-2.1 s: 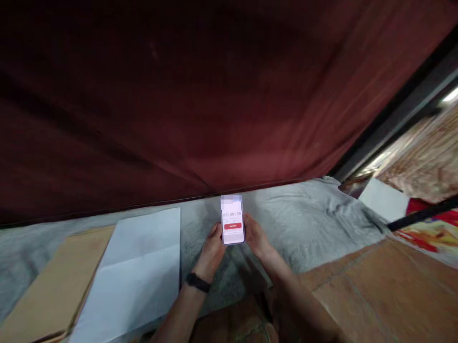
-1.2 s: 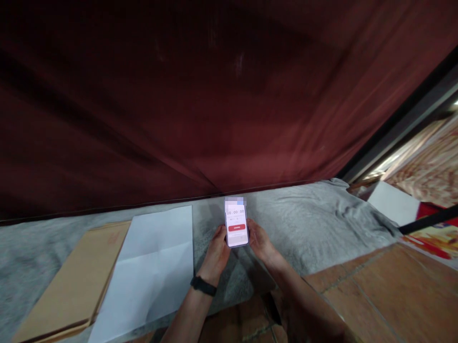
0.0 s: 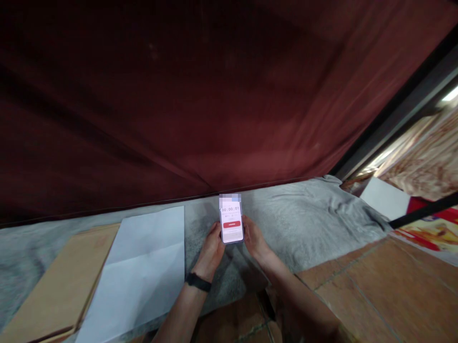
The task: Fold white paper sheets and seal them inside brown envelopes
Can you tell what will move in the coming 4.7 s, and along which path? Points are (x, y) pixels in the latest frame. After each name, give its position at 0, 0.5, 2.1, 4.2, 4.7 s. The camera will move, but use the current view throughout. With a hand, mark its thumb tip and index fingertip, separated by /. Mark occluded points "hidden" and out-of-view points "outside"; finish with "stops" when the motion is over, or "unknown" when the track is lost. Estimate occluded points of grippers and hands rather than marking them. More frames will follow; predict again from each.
smartphone in a lavender case: (231, 219) (236, 217) hidden (302, 215) (302, 215)
left hand: (225, 223)/(227, 223) (231, 223)/(233, 220) (210, 222)/(211, 217) unknown

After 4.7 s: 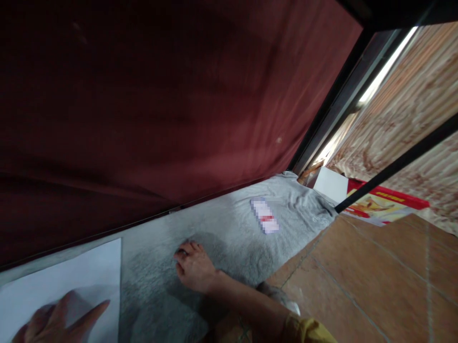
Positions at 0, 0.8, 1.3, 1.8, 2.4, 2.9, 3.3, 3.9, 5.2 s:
white paper sheet: (64, 295) (64, 295) (64, 295) (64, 295) (64, 295) (64, 295) (67, 341) (84, 324) (168, 220)
right hand: (175, 268)/(175, 262) (144, 288)/(135, 288) (116, 316)/(116, 294) (105, 332)/(101, 306) (115, 322)/(114, 299) (110, 333)/(99, 317) (103, 336)/(91, 314) (121, 297)/(120, 296) (209, 233)/(204, 226)

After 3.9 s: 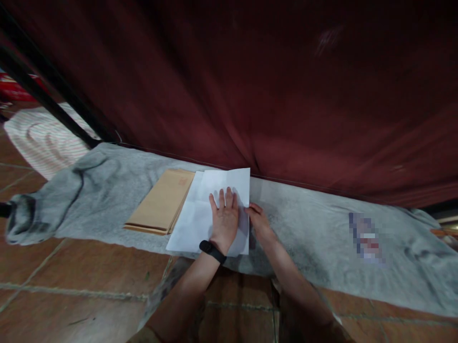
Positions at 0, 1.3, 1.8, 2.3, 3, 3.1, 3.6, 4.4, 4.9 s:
white paper sheet: (224, 210) (292, 181) (288, 209) (278, 228) (293, 218) (291, 220) (284, 220) (276, 210) (279, 210)
left hand: (233, 210)/(238, 195) (267, 202)/(264, 201) (261, 209)/(263, 211) (244, 222)/(264, 217) (278, 220)/(280, 207) (275, 220)/(279, 208) (260, 226)/(264, 219) (256, 212)/(258, 200) (282, 217)/(285, 200)
right hand: (246, 210)/(244, 209) (326, 210)/(323, 203) (322, 220)/(317, 215) (317, 248)/(312, 244) (337, 242)/(332, 239) (331, 241)/(327, 238) (318, 240)/(312, 235) (307, 222)/(304, 214) (281, 204)/(277, 194)

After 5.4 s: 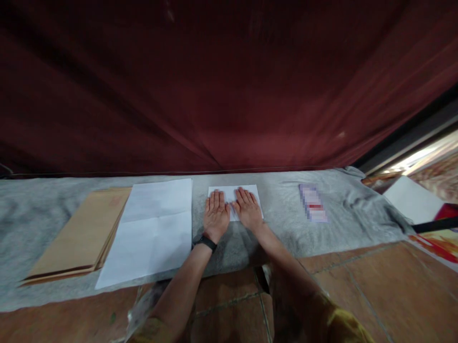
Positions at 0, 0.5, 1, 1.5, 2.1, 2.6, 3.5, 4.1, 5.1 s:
white paper sheet: (233, 202) (233, 203) (234, 202) (232, 203) (232, 204) (236, 202) (249, 200) stops
left hand: (226, 206)/(222, 193) (220, 206)/(213, 194) (232, 207)/(232, 192) (223, 209)/(218, 197) (210, 205)/(206, 197) (221, 205)/(217, 205) (244, 209)/(244, 201) (243, 216)/(246, 206) (241, 211)/(242, 199)
right hand: (234, 203)/(236, 192) (250, 202)/(253, 190) (245, 198)/(244, 188) (239, 207)/(238, 195) (245, 206)/(243, 196) (238, 214)/(232, 205) (261, 191)/(255, 193) (261, 198)/(257, 195) (260, 197)/(257, 200)

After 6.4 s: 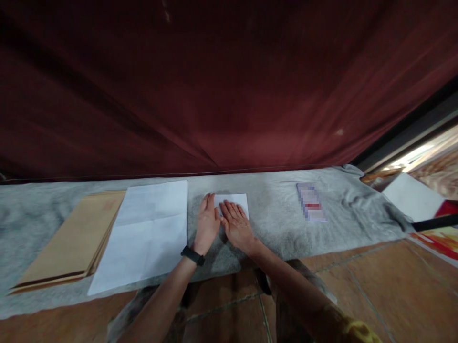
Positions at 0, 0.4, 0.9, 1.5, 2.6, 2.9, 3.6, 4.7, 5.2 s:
left hand: (215, 208)/(216, 195) (235, 220)/(228, 204) (225, 222)/(219, 206) (225, 223)/(227, 207) (225, 226)/(221, 210) (225, 226)/(221, 210) (227, 223)/(224, 207) (215, 204)/(213, 201) (217, 214)/(213, 202)
right hand: (223, 219)/(221, 205) (231, 218)/(230, 203) (242, 215)/(243, 201) (236, 216)/(233, 202) (241, 218)/(242, 203) (247, 209)/(246, 200) unknown

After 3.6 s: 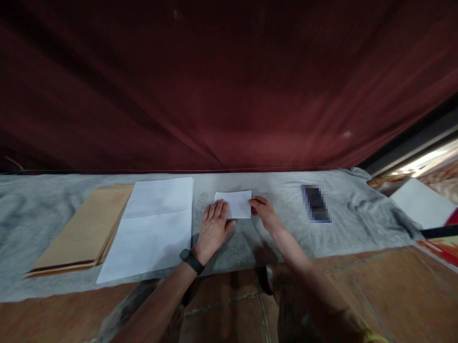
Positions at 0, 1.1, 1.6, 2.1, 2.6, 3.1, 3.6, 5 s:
left hand: (231, 221)/(228, 204) (220, 202)/(217, 198) (221, 211)/(218, 200) unknown

